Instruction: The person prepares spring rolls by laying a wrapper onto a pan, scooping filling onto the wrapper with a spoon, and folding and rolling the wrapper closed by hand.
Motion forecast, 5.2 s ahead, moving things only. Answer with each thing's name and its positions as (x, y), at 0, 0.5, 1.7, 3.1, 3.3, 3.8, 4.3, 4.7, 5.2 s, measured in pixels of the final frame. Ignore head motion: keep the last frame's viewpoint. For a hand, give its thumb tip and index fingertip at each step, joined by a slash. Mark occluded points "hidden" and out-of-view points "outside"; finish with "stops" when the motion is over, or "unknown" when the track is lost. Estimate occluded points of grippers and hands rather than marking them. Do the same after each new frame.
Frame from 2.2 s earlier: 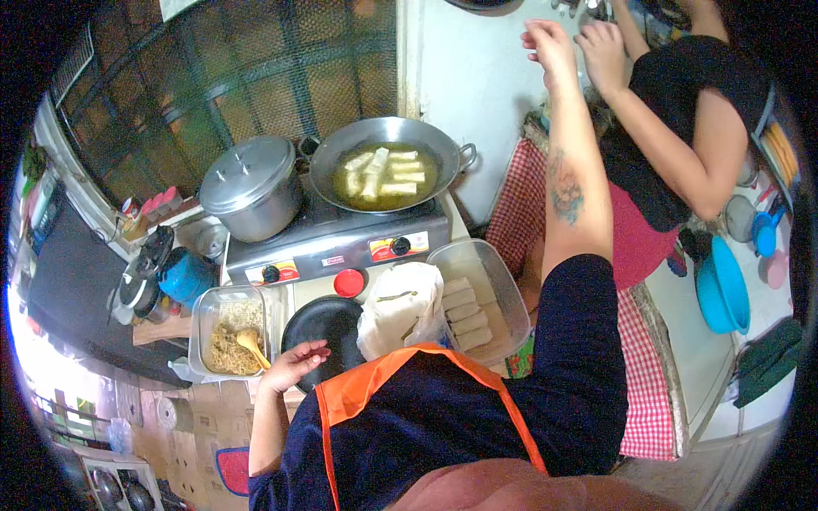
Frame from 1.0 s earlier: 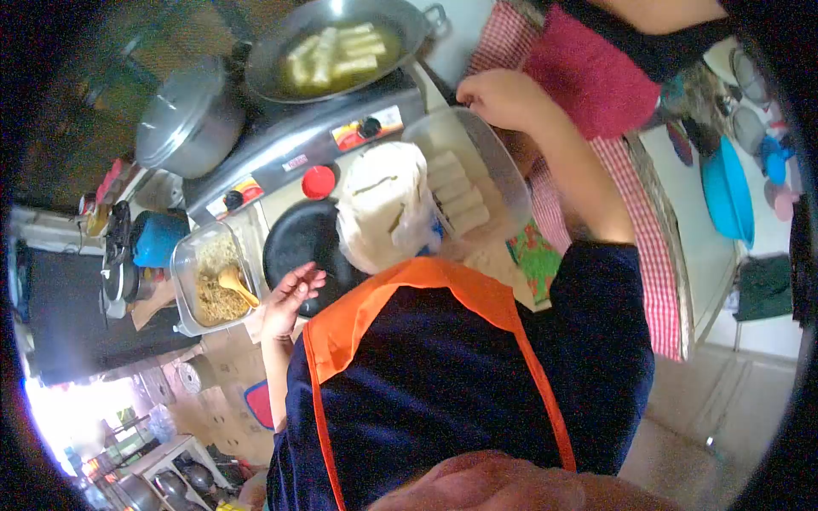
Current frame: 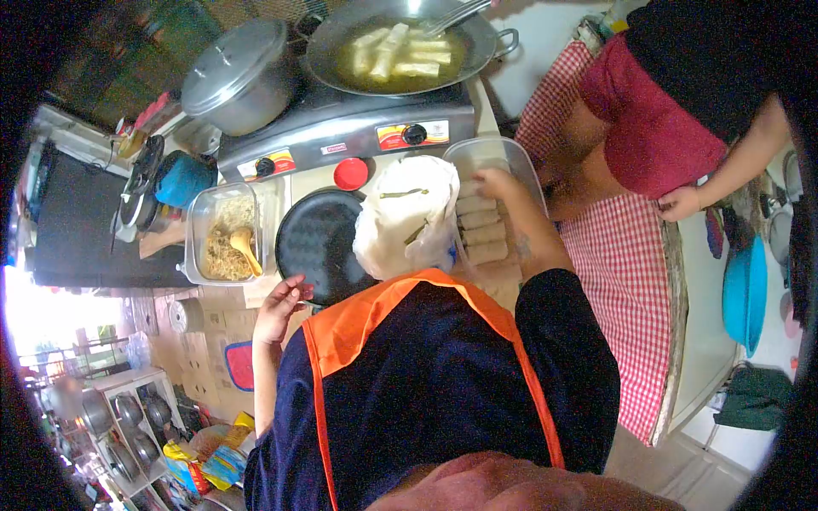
white uncooked spring roll: (469, 188) (472, 187) (479, 181) (496, 166) (503, 111) (399, 72) (387, 69) (400, 77) (407, 81)
left hand: (296, 290)/(302, 277) (299, 286)/(306, 275) (302, 287)/(308, 276) (296, 288)/(302, 278) (291, 289)/(297, 279) (273, 307)/(279, 296) (265, 311)/(271, 300) (266, 312)/(271, 300) (267, 303)/(272, 292)
right hand: (480, 193)/(473, 176) (486, 191)/(475, 177) (495, 190)/(486, 173) (512, 165)/(507, 157) (527, 111)/(521, 98) (405, 64)/(413, 55) (398, 66)/(396, 57) (421, 74)/(410, 69) (427, 38)/(420, 33)

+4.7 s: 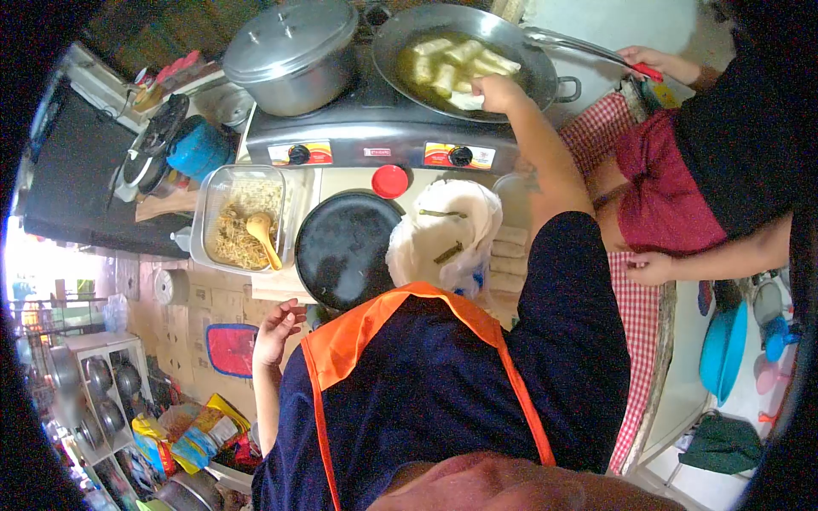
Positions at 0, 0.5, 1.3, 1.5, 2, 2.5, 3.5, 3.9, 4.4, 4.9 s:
white uncooked spring roll: (509, 250) (509, 250) (509, 250) (509, 250) (509, 250) (509, 249) (447, 91) (425, 78) (423, 76) (506, 59)
left hand: (292, 314)/(296, 302) (296, 306)/(300, 293) (351, 285)/(356, 273) (349, 293)/(355, 280) (334, 304)/(338, 290) (330, 301)/(335, 287) (290, 304)/(295, 292) (266, 320)/(271, 310) (261, 317)/(266, 307) (268, 303)/(273, 293)
right hand: (489, 102)/(478, 94) (513, 74)/(507, 65) (523, 286)/(526, 277) (517, 276)/(523, 262) (510, 255)/(522, 229) (514, 253)/(519, 234) (465, 89)/(469, 76) (430, 71)/(440, 61) (424, 59)/(436, 53) (526, 50)/(530, 47)

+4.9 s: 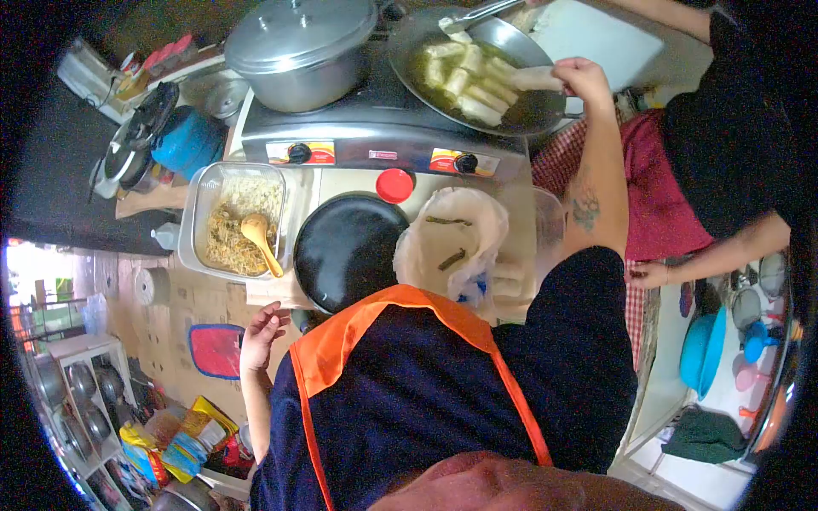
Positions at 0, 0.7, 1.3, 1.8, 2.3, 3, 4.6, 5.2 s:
white uncooked spring roll: (534, 79) (531, 250) (512, 255) (511, 254) hidden hidden hidden hidden
left hand: (276, 316)/(279, 304) outside outside outside (300, 448)/(306, 443) (367, 478)/(377, 471) (281, 337)/(272, 339) (300, 342)/(299, 330)
right hand: (551, 70)/(554, 67) (546, 249)/(553, 246) (528, 251)/(530, 243) (530, 242)/(536, 227) (478, 312)/(482, 311) (394, 354)/(395, 353) (506, 209)/(509, 204) (487, 222)/(488, 217)

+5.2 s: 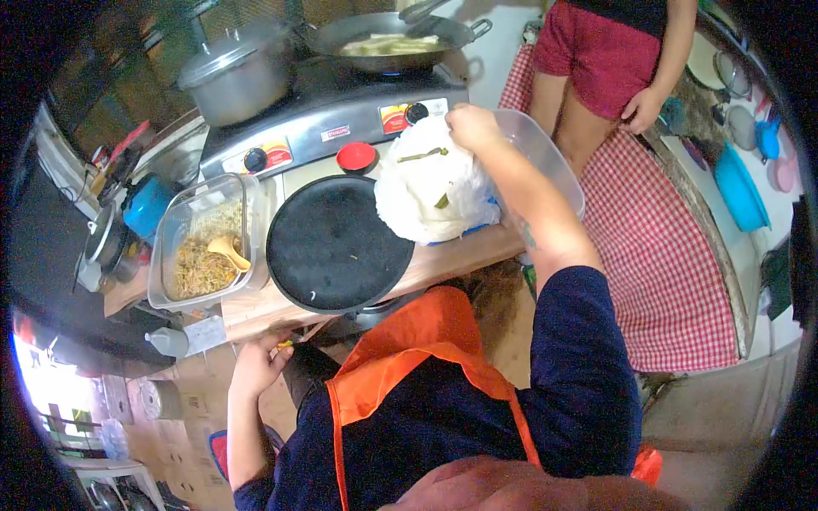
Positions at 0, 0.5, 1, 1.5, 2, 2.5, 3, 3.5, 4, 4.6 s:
thin round spring roll wrapper: (431, 160) (442, 125) (406, 127) (336, 217) (355, 253) stops
long thin green leaf strip: (423, 155) (423, 155) (423, 155) (423, 155) (433, 151) (465, 90) (510, 11) (436, 151) (357, 147) (329, 166)
short wide green leaf strip: (442, 202) (442, 202) (442, 202) (442, 202) (442, 202) (439, 206) (418, 174) (391, 133) (358, 171) (308, 154)
left hand: (288, 352)/(284, 338) (365, 283)/(371, 262) (383, 178)/(350, 133) (322, 195)/(324, 189) (316, 223)/(308, 204) (427, 200)/(428, 193) (450, 201)/(447, 199) (376, 143)/(377, 144) (348, 144)/(360, 145) (309, 157)/(306, 152)
right hand: (455, 128)/(455, 126) (461, 101)/(471, 102) (408, 78)/(411, 77) (430, 129)/(426, 119) (450, 131)/(446, 128) unknown

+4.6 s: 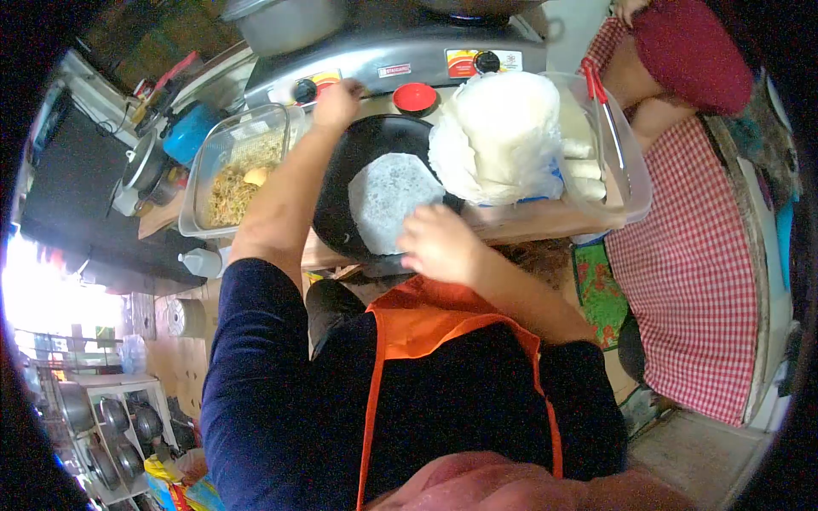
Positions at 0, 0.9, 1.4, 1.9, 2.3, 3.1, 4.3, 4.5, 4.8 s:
thin round spring roll wrapper: (504, 124) (509, 119) (516, 124) (527, 101) (476, 154) (356, 184) (368, 220) (358, 227) (357, 246)
long thin green leaf strip: (370, 106) (330, 130) stops
short wide green leaf strip: (359, 89) (353, 116) (351, 129) stops
left hand: (361, 92)/(358, 87) (459, 104)/(456, 93) (485, 117)/(482, 112) (506, 49)/(504, 49) (455, 107)/(461, 109) (391, 102)/(398, 94) (355, 182)/(349, 162) (335, 170)/(343, 167) (338, 188)/(346, 201)
right hand: (411, 249)/(413, 236) (507, 160)/(511, 149) (557, 184)/(560, 179) (542, 123)/(578, 92) (505, 100)/(508, 91) (404, 145)/(405, 123) (396, 178)/(405, 162) (399, 186)/(407, 174) (404, 187)/(404, 184)

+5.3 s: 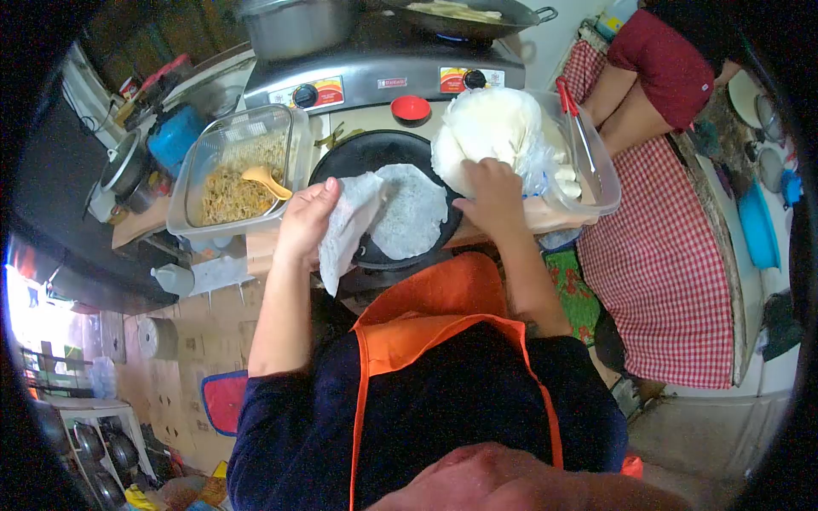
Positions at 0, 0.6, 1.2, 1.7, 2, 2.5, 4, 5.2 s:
thin round spring roll wrapper: (406, 211) (406, 211) (396, 205) (419, 213) (444, 200) (383, 227) (385, 225) (370, 186)
thin round spring roll wrapper: (349, 226) (369, 143) (377, 155) (365, 178) (374, 175) (362, 168) (364, 168) (360, 152)
left hand: (331, 178)/(351, 197) (348, 105)/(362, 100) (342, 139)/(333, 135) (346, 145)/(339, 139) (391, 208)/(385, 181) (365, 191)/(360, 167) (386, 209)/(368, 169) (324, 159)/(317, 152)
right hand: (460, 194)/(467, 169) (487, 215)/(490, 172) (394, 236)/(391, 214) (441, 204)/(435, 201) (455, 188)/(447, 181) (389, 186)/(387, 179) (389, 158)/(393, 137) (398, 166)/(393, 147)

